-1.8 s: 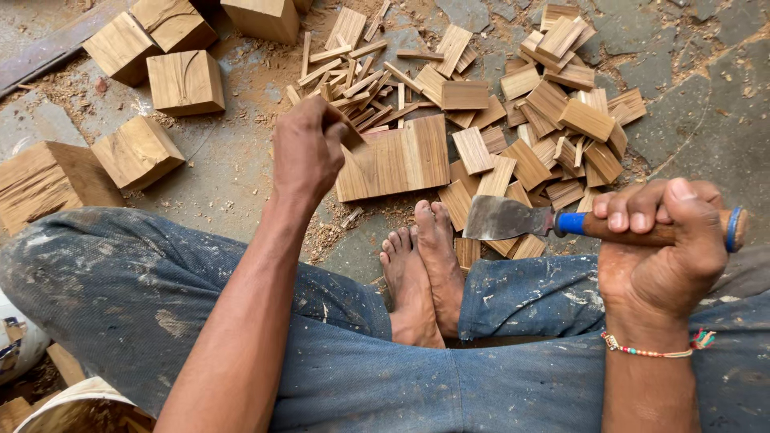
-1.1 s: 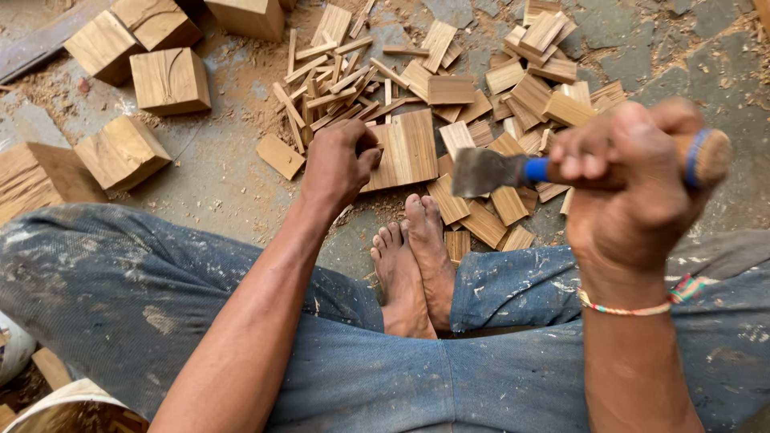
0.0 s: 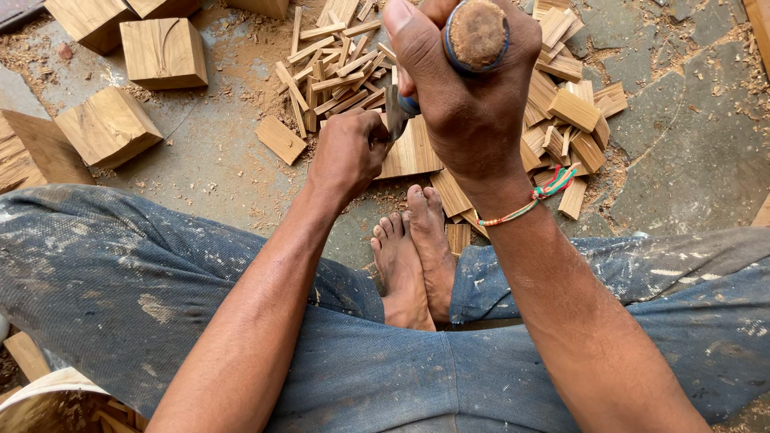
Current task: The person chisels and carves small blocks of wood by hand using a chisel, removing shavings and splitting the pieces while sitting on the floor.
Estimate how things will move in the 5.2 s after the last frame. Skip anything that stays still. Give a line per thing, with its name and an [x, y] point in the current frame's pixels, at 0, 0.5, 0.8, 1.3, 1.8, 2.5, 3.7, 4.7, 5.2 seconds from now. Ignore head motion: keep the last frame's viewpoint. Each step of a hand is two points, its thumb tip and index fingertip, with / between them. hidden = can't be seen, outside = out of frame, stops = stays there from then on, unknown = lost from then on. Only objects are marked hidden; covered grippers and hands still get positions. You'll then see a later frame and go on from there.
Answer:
wide chisel with wooden handle and blue bands: [427, 84] [434, 81] [423, 81] [412, 88] [423, 90] [416, 109] [407, 93] [411, 86] [398, 85]
left hand: [382, 141]/[381, 140] [378, 134]/[375, 143] [374, 136]/[374, 138] [365, 139]/[368, 128] [367, 135]/[370, 121] [372, 137]/[369, 118] [377, 134]/[373, 113] [366, 142]/[375, 107] [367, 143]/[369, 120]
right hand: [397, 10]/[408, 50] [385, 14]/[402, 54] [371, 20]/[397, 55] [374, 15]/[399, 63] [368, 19]/[393, 64] [342, 39]/[376, 71] [347, 48]/[379, 80] [358, 37]/[387, 73] [343, 27]/[374, 58]

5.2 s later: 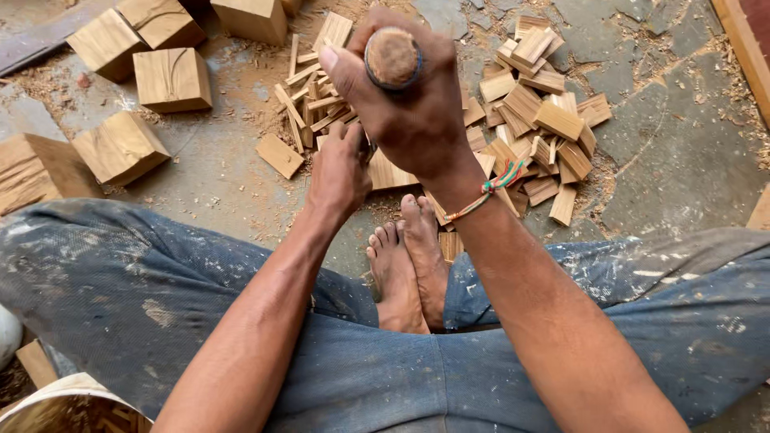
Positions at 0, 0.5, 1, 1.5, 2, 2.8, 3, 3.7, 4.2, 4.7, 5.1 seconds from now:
wide chisel with wooden handle and blue bands: [380, 99] [384, 140] [483, 147] [434, 110] [445, 110] [482, 99] [458, 93] [414, 99] [441, 85] [400, 84] [402, 94]
thin wooden strip: hidden hidden [392, 146] [383, 116] [386, 119] [392, 73] [392, 73] hidden hidden hidden hidden
left hand: [363, 157]/[364, 136] [361, 137]/[355, 130] [362, 155]/[362, 149] [366, 158]/[364, 154] [370, 158]/[374, 156] [378, 157]/[379, 154] [374, 158]/[374, 153] [373, 158]/[373, 156] [379, 138]/[375, 141] [360, 150]/[368, 134] [362, 144]/[361, 136]
right hand: [328, 49]/[358, 75] [348, 115]/[364, 131] [480, 98]/[489, 119] [414, 74]/[427, 96] [431, 77]/[440, 90] [482, 39]/[491, 76] [447, 32]/[462, 68] [375, 37]/[395, 76] [369, 34]/[387, 76] [342, 54]/[351, 67] [355, 43]/[375, 79]

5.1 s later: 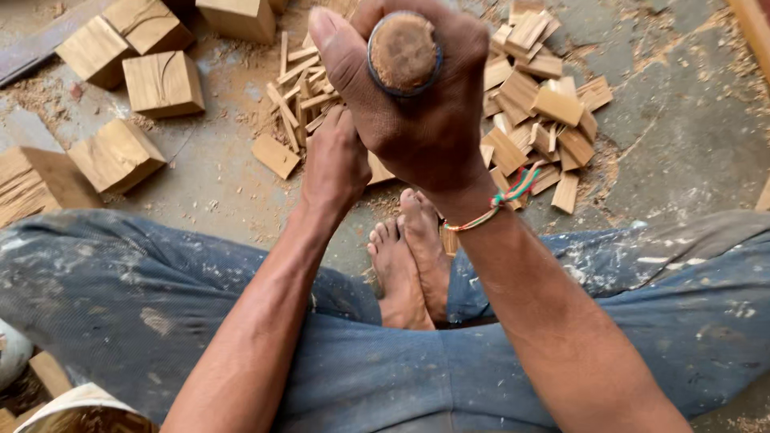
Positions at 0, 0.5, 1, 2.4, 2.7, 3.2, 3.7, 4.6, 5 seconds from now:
wide chisel with wooden handle and blue bands: [391, 87] [394, 80] [389, 80] [433, 79] [397, 87] [401, 75] [409, 72] [584, 176] [550, 179]
thin wooden strip: hidden hidden hidden hidden hidden hidden hidden [373, 222] [355, 167]
left hand: [358, 140]/[357, 132] [350, 147]/[350, 143] [367, 139]/[363, 132] [364, 135]/[365, 133] [351, 148]/[351, 139] [364, 145]/[359, 140] [361, 139]/[362, 144] [365, 217]/[354, 206] [364, 174]/[351, 175]
right hand: [339, 36]/[362, 73] [354, 12]/[369, 49] [328, 33]/[352, 56] [393, 6]/[409, 50] [359, 19]/[376, 63] outside/[378, 40] [362, 24]/[363, 54] [637, 134]/[630, 171] [563, 122]/[562, 153]

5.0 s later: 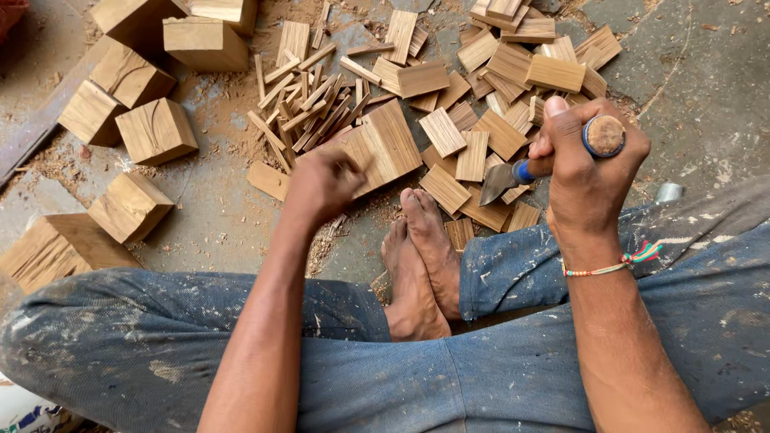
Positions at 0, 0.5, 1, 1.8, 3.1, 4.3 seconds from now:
wide chisel with wooden handle and blue bands: [547, 162] [536, 163] [537, 163] [536, 160] [391, 114] [365, 103]
small wooden tile: hidden [354, 153] [363, 147] [364, 152] [376, 153] [357, 145]
thin wooden strip: [353, 172] hidden hidden [303, 121] stops
left hand: [364, 176]/[352, 178] [345, 136]/[344, 114] [356, 144]/[354, 110] [370, 152]/[374, 143] [376, 155]/[378, 151] [357, 151]/[354, 146]
right hand: [554, 98]/[556, 132] [534, 106]/[537, 140] [534, 111]/[538, 141] [539, 101]/[543, 131] [357, 64]/[388, 103] [328, 47]/[355, 82]

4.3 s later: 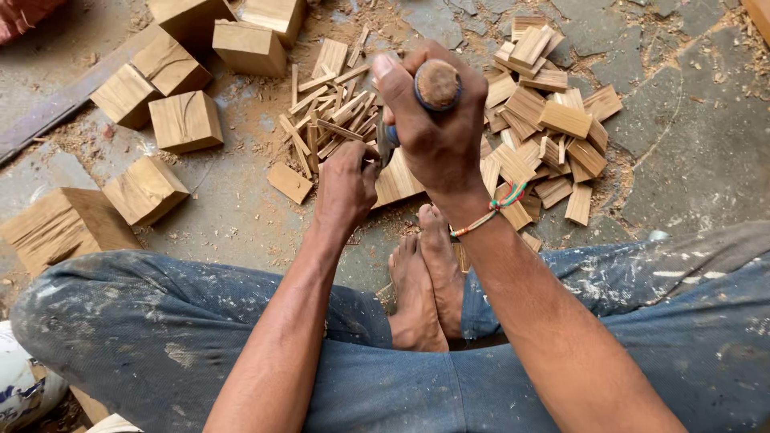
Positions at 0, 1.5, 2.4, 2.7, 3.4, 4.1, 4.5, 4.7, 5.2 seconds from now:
wide chisel with wooden handle and blue bands: [407, 118] [405, 144] [400, 115] [411, 117] [577, 169] [650, 198] [653, 233] [631, 219] [640, 229]
thin wooden strip: hidden hidden [407, 196] [407, 196] [407, 196] [402, 213] [305, 150] [274, 95] [267, 98]
left hand: [373, 167]/[370, 162] [372, 160]/[375, 146] [371, 158]/[367, 157] [372, 152]/[370, 146] [345, 136]/[342, 138] [386, 221]/[383, 230] [323, 177]/[299, 164] [352, 184]/[326, 157] [392, 198]/[381, 187]
right hand: [384, 64]/[401, 98] [379, 90]/[393, 114] [367, 65]/[381, 93] [379, 79]/[397, 110] [632, 125]/[638, 153] [734, 155]/[725, 194] [705, 196]/[711, 226] [684, 176]/[689, 210] [693, 182]/[694, 211]

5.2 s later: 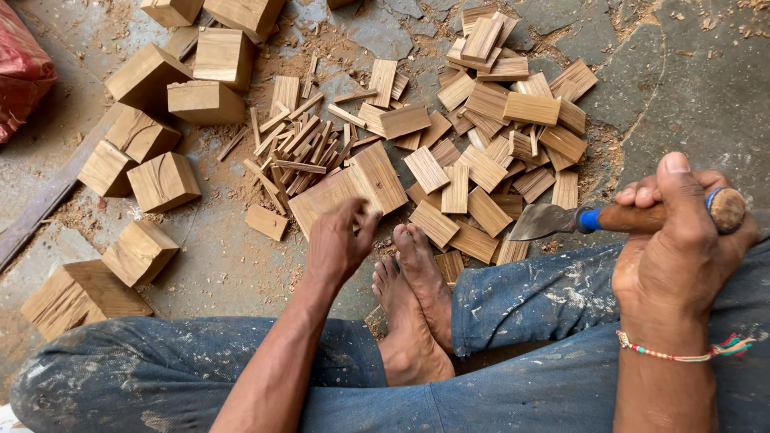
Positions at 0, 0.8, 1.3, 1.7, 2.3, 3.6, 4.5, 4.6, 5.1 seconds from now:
wide chisel with wooden handle and blue bands: [620, 219] [577, 209] [579, 208] [575, 207] stops
pale rectangular wooden tile: [426, 170] [427, 163] [366, 211] [364, 213] [370, 212] [377, 215] [376, 211] [368, 198] [352, 197]
left hand: [377, 213]/[367, 203] [430, 182]/[432, 171] [339, 193]/[350, 184] [351, 191]/[350, 178] [372, 208]/[361, 180] [368, 199]/[369, 196] [359, 187]/[355, 191] [351, 185]/[347, 185] [347, 196]/[341, 180]
right hand: [669, 162]/[675, 193] [592, 156]/[596, 179] [589, 153]/[596, 174] [582, 155]/[589, 173] [584, 152]/[589, 172] [579, 152]/[585, 171] stops

